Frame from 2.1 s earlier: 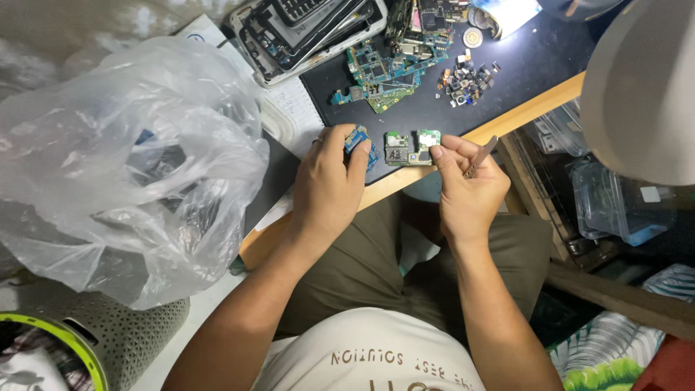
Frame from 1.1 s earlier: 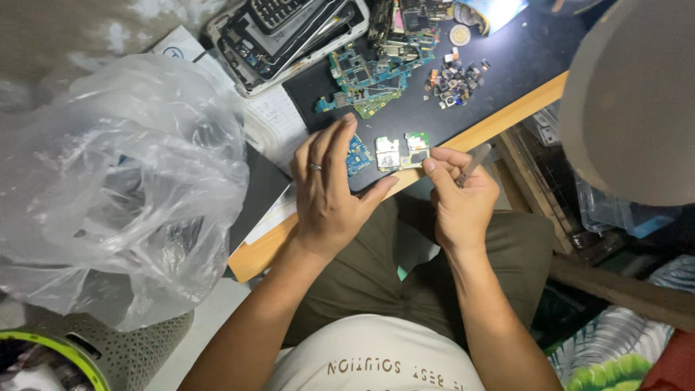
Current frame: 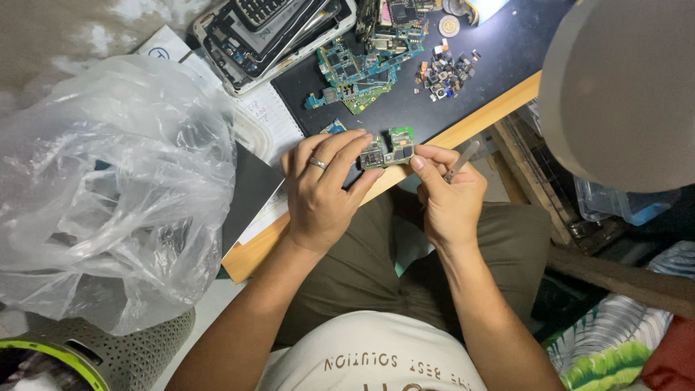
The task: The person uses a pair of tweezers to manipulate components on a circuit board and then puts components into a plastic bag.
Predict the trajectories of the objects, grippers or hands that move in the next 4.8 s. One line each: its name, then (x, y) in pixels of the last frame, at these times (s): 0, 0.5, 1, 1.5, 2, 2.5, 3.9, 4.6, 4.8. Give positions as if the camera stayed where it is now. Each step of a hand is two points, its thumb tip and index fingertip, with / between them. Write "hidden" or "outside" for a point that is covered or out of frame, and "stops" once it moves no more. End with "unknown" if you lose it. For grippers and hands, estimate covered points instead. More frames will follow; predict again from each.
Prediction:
metal tweezers: (459, 163) (455, 167) (453, 170) (442, 161) (439, 162) (440, 163) (470, 174) (459, 169) (457, 169)
left hand: (379, 172)/(367, 140) (381, 168)/(364, 138) (388, 178)/(364, 135) (383, 179)/(367, 126) (384, 176)/(366, 123) (384, 177)/(365, 123) (383, 173)/(360, 140) (385, 174)/(374, 159) (385, 172)/(374, 160)
right hand: (417, 160)/(419, 150) (415, 163)/(418, 148) (414, 162)/(414, 153) (416, 163)/(404, 175) (413, 163)/(399, 171) (411, 164)/(400, 167) (499, 155)/(458, 165) (435, 161)/(438, 160) (433, 162)/(437, 159)

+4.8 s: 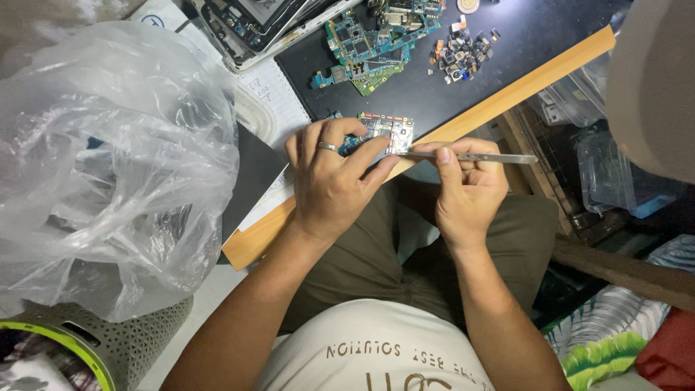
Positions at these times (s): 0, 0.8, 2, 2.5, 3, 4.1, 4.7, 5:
metal tweezers: (470, 156) (461, 144) (450, 130) (462, 145) (454, 143) (454, 143) (454, 141) (444, 134)
right hand: (446, 148)/(450, 145) (435, 142)/(439, 139) (427, 134)/(428, 130) (437, 143)/(438, 139) (432, 141)/(434, 137) (433, 143)/(433, 137) (430, 141)/(432, 138) (426, 135)/(423, 135)

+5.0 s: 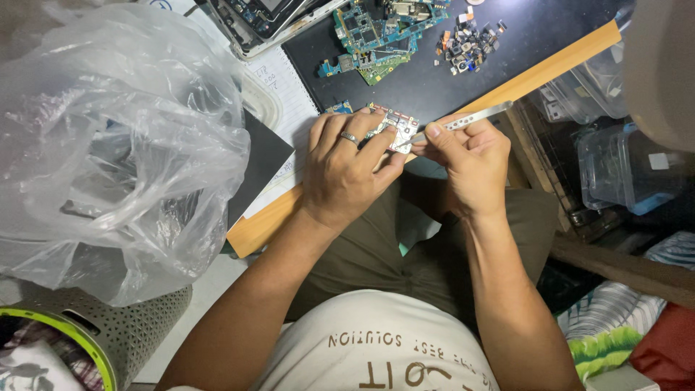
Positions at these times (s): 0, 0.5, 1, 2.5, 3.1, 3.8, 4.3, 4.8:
green circuit board with metal shields: (394, 126) (394, 126) (394, 125) (400, 124) (406, 123) (412, 124) (413, 124) (417, 124)
metal tweezers: (453, 125) (452, 124) (449, 126) (458, 130) (463, 127) (466, 126) (474, 128) (468, 139)
left hand: (399, 150)/(393, 131) (399, 149)/(392, 133) (399, 150)/(392, 132) (394, 149)/(392, 141) (403, 148)/(393, 146) (403, 146)/(400, 140) (407, 144)/(397, 146) (407, 139)/(401, 141)
right hand: (434, 126)/(431, 126) (435, 125)/(431, 124) (436, 124)/(432, 127) (440, 128)/(434, 128) (443, 126)/(441, 126) (445, 126)/(442, 126) (459, 125)/(453, 126) (436, 144)/(429, 142)

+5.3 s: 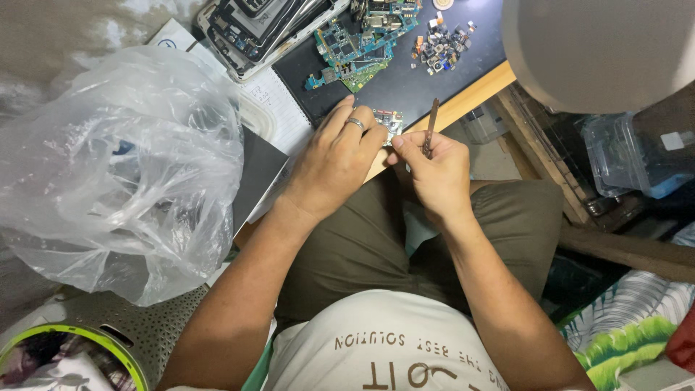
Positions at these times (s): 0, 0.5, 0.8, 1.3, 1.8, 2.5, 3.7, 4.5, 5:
green circuit board with metal shields: (384, 124) (382, 124) (379, 124) (375, 127) (372, 127) (365, 124) (371, 125) (376, 128) (376, 131)
left hand: (377, 142)/(378, 138) (369, 139)/(374, 130) (365, 139)/(369, 132) (358, 140)/(363, 130) (379, 152)/(366, 139) (372, 142)/(367, 142) (374, 143)/(365, 149) (367, 141)/(362, 140) (361, 134)/(358, 135)

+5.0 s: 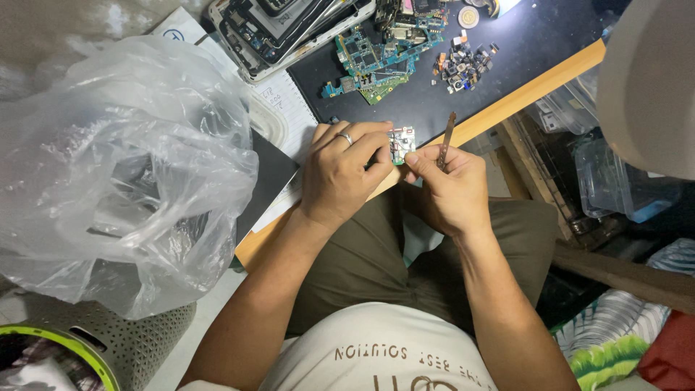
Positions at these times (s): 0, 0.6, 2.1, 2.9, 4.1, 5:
green circuit board with metal shields: (396, 142) (398, 141) (383, 139) stops
metal tweezers: (446, 144) hidden (421, 168) (434, 169) (447, 122) (506, 114)
small black plastic strip: hidden hidden hidden hidden (412, 112) (416, 98)
left hand: (384, 146)/(382, 146) (392, 153)/(388, 145) (390, 180)/(378, 159) (387, 180)/(378, 158) (383, 177)/(372, 161) (384, 178)/(385, 150)
right hand: (411, 156)/(407, 160) (402, 158)/(401, 139) (397, 153)/(399, 147) (407, 149)/(410, 146) (429, 118)/(422, 109) (479, 109)/(451, 126)

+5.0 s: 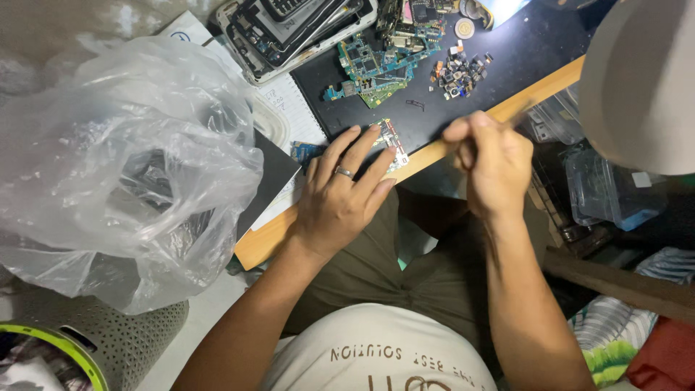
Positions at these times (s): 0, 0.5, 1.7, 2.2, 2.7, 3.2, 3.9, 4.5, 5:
metal tweezers: (505, 123) (458, 173) (461, 178) (461, 178) (461, 184) (457, 184) (447, 179) (446, 176) (447, 167)
right hand: (479, 117)/(452, 133) (434, 173)/(435, 161) (429, 168)/(433, 161) (431, 168)/(433, 164) (429, 170)/(432, 165) (430, 170)/(430, 167) (434, 168)/(422, 166) (434, 166)/(425, 162) (433, 157)/(428, 154)

